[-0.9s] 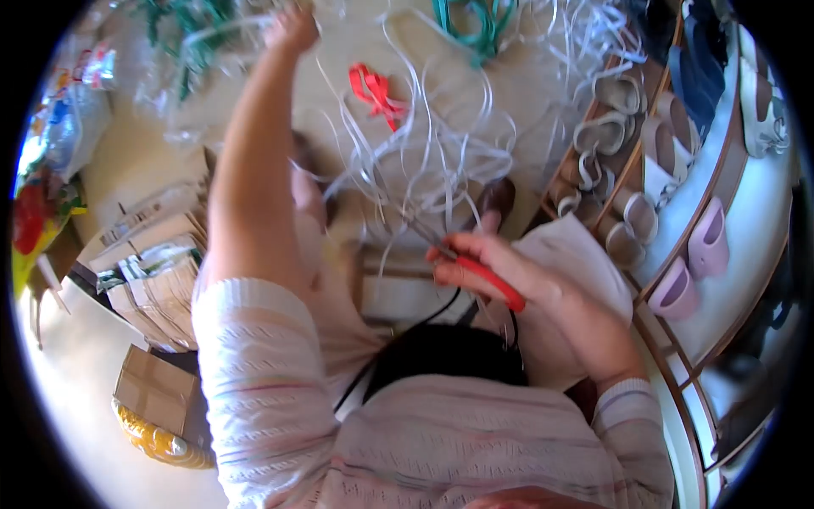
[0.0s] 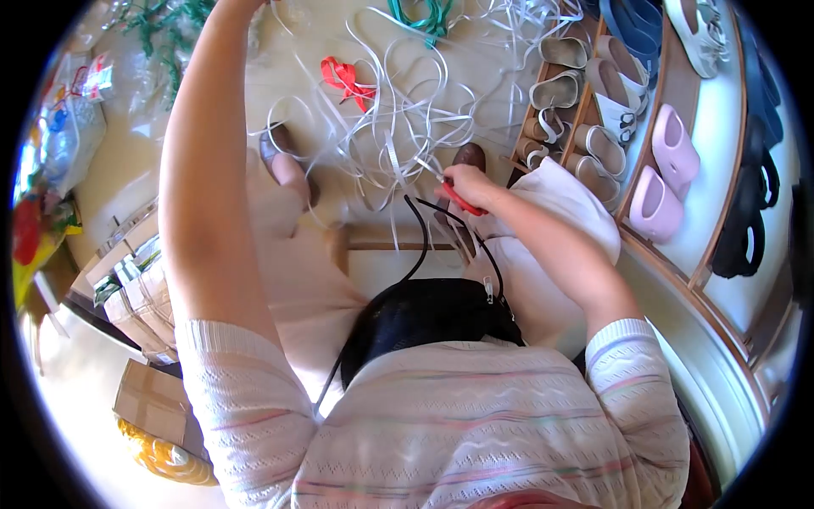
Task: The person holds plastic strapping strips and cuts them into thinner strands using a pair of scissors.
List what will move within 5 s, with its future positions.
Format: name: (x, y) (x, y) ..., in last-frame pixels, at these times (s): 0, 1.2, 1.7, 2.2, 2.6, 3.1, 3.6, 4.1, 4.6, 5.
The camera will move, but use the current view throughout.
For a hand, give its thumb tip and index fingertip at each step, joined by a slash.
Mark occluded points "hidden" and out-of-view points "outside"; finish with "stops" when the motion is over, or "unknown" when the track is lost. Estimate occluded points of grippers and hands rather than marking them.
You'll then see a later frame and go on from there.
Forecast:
red-handled scissors: hidden (536, 97) (623, 271) (682, 390) (668, 415) (685, 384) (686, 360) (569, 71) (429, 170) (445, 192)
white plastic strapping strip: hidden (166, 110) (140, 102) (133, 231) (183, 272) (140, 193) (145, 108) outside (152, 34) outside

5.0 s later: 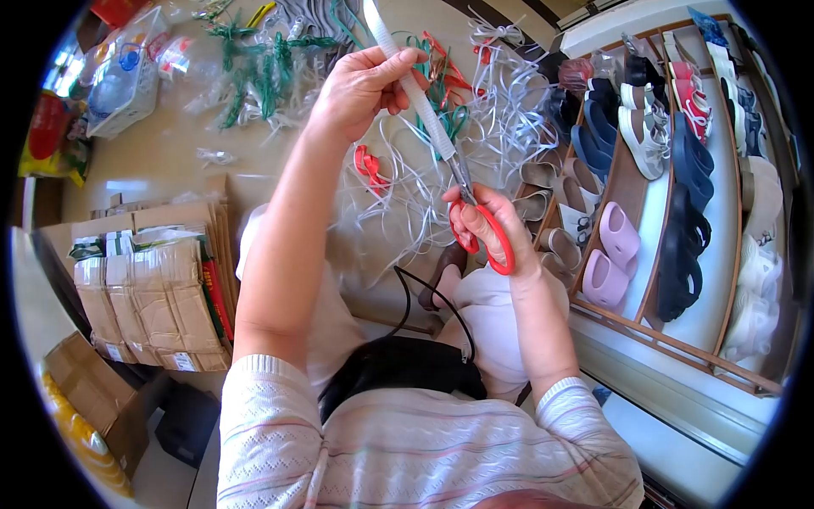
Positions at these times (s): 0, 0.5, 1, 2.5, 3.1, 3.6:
white plastic strapping strip: (401, 70) (404, 70) (405, 69) (422, 71) (410, 71) (420, 67)
left hand: (407, 51)/(421, 61) (420, 63)/(430, 73) (421, 64)/(431, 75) (434, 91)/(432, 99) (428, 90)/(426, 103) (430, 91)/(424, 99)
right hand: (468, 212)/(449, 203) (454, 213)/(445, 205) (449, 215)/(445, 210) (446, 212)/(454, 201) (441, 206)/(458, 196) (440, 206)/(466, 192)

